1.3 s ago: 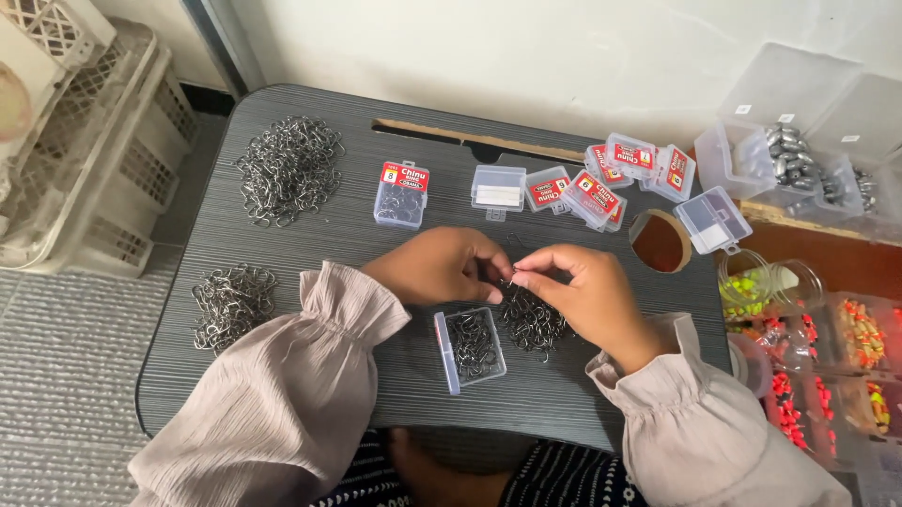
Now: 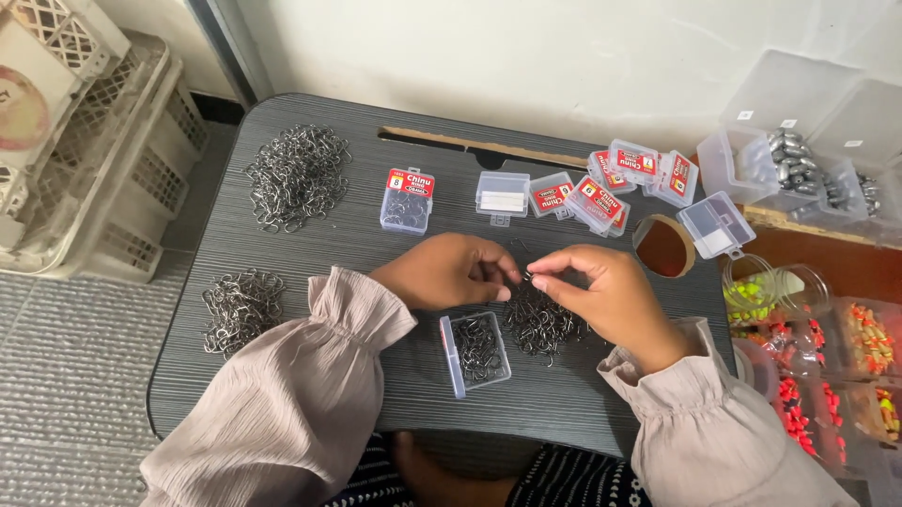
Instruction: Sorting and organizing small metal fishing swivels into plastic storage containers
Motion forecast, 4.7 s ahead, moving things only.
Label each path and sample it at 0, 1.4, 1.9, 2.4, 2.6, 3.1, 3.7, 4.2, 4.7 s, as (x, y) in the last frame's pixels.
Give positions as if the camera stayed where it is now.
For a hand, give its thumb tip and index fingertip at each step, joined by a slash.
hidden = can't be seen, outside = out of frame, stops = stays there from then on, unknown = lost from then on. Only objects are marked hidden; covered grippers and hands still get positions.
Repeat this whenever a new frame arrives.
small metal fishing hook: (527, 276) (487, 327) hidden hidden hidden hidden hidden hidden hidden
small metal fishing hook: hidden (513, 269) (515, 275) (525, 269) (529, 268) (502, 327) hidden hidden hidden
left hand: (502, 298)/(511, 280) (496, 281)/(503, 280) (495, 285)/(501, 285) (492, 283)/(497, 274) (482, 286)/(489, 279) (480, 292)/(485, 283) (485, 291)/(482, 288) (484, 287)/(482, 283) (484, 277)/(479, 276)
right hand: (540, 285)/(533, 274) (505, 331)/(500, 324) (529, 287)/(523, 269) (542, 271)/(539, 265) (547, 265)/(543, 263) (522, 326)/(515, 325) (543, 276)/(537, 260) (546, 270)/(541, 258) (526, 315)/(514, 284)

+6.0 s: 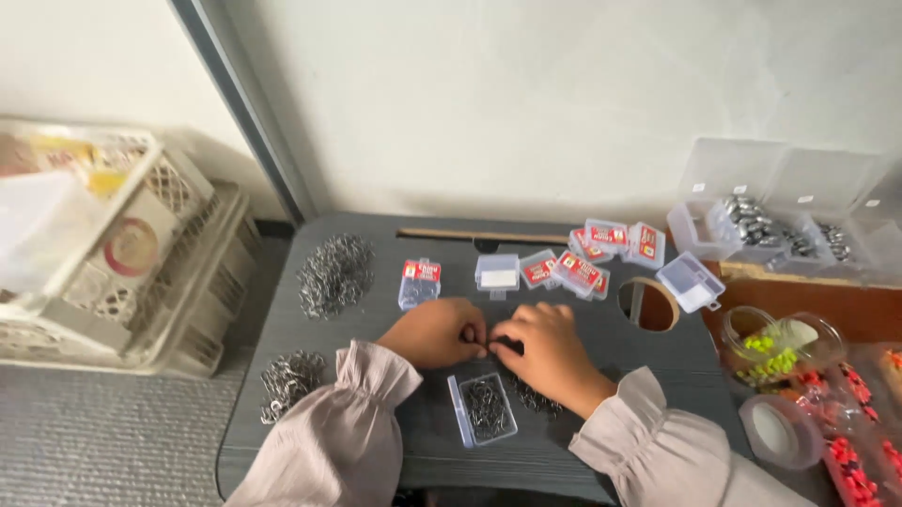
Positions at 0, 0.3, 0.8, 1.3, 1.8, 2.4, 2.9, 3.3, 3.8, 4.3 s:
left hand: (474, 352)/(473, 343) (475, 383)/(480, 378) (486, 378)/(487, 370) (496, 289)/(495, 282) (495, 283)/(492, 278) (487, 285)/(487, 281) (487, 282)/(487, 279) (485, 283)/(484, 279) (495, 294)/(497, 282) (509, 304)/(508, 301)
right hand: (499, 347)/(496, 339) (496, 385)/(501, 376) (508, 376)/(511, 375) (530, 324)/(531, 319) (525, 336)/(525, 335) (580, 287)/(575, 282) (609, 300)/(601, 290) (593, 296)/(591, 295) (555, 291)/(551, 282) (532, 288)/(527, 281)

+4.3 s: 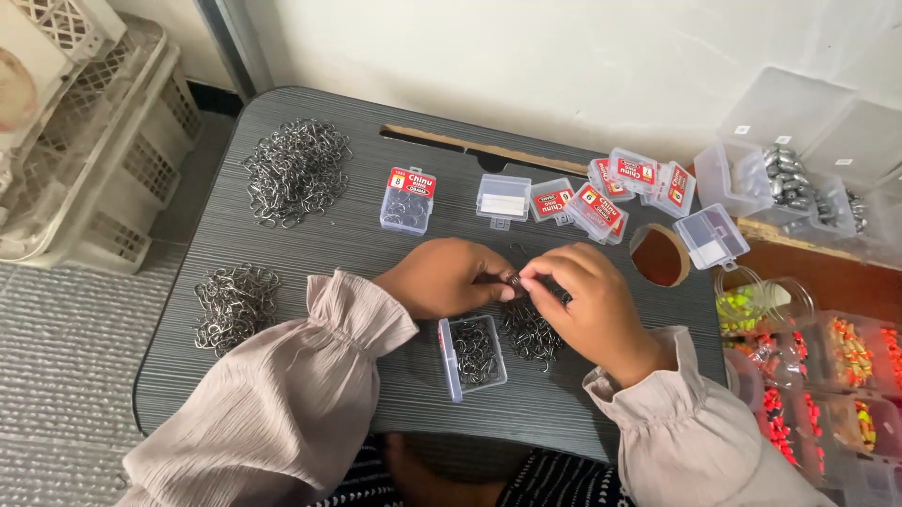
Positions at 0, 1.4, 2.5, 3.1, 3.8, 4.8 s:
left hand: (505, 296)/(505, 293) (498, 279)/(498, 302) (498, 283)/(501, 301) (498, 270)/(500, 278) (499, 280)/(506, 283) (494, 271)/(496, 277)
right hand: (531, 280)/(526, 273) (535, 287)/(535, 282) (532, 282)/(528, 276) (543, 285)/(538, 281) (531, 281)/(527, 268) (523, 315)/(515, 317)

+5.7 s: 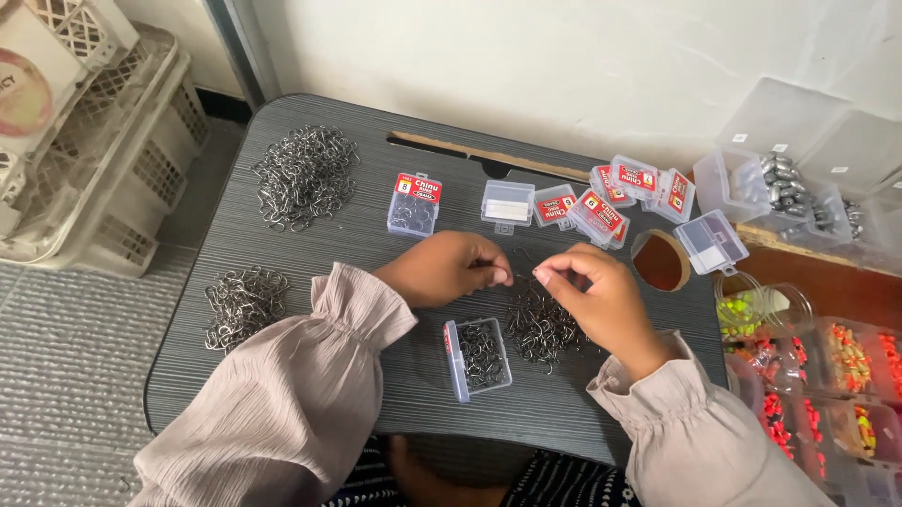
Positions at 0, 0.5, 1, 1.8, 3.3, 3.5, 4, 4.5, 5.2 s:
small metal fishing hook: (523, 277) (519, 314) hidden hidden hidden hidden hidden hidden hidden
small metal fishing hook: hidden hidden hidden hidden (514, 259) (515, 261) (515, 288) (516, 295) hidden
left hand: (501, 276)/(503, 280) (498, 276)/(500, 280) (499, 275)/(501, 280) (497, 273)/(502, 278) (502, 279)/(506, 276) (504, 279)/(508, 277) (499, 298)/(503, 295) (500, 280)/(505, 281) (500, 282)/(503, 283)
right hand: (541, 279)/(539, 276) (528, 318)/(527, 318) (587, 288)/(581, 281) (567, 315)/(562, 310) (541, 309)/(537, 306) (520, 332)/(515, 326) (529, 290)/(523, 276) (533, 297)/(532, 295) (569, 303)/(561, 292)

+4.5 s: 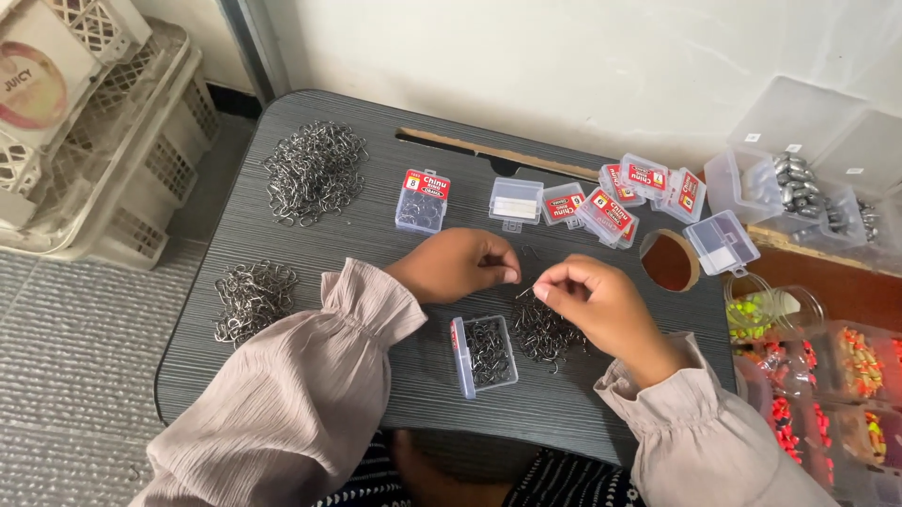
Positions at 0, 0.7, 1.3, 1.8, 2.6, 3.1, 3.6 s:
small metal fishing hook: hidden hidden hidden hidden (518, 279) (545, 292) (507, 328)
right hand: (541, 295)/(540, 293) (577, 302)/(570, 291) (554, 301)/(546, 295) (523, 336)/(515, 334) (527, 288)/(526, 279) (548, 280)/(542, 278) (513, 324)/(514, 322)

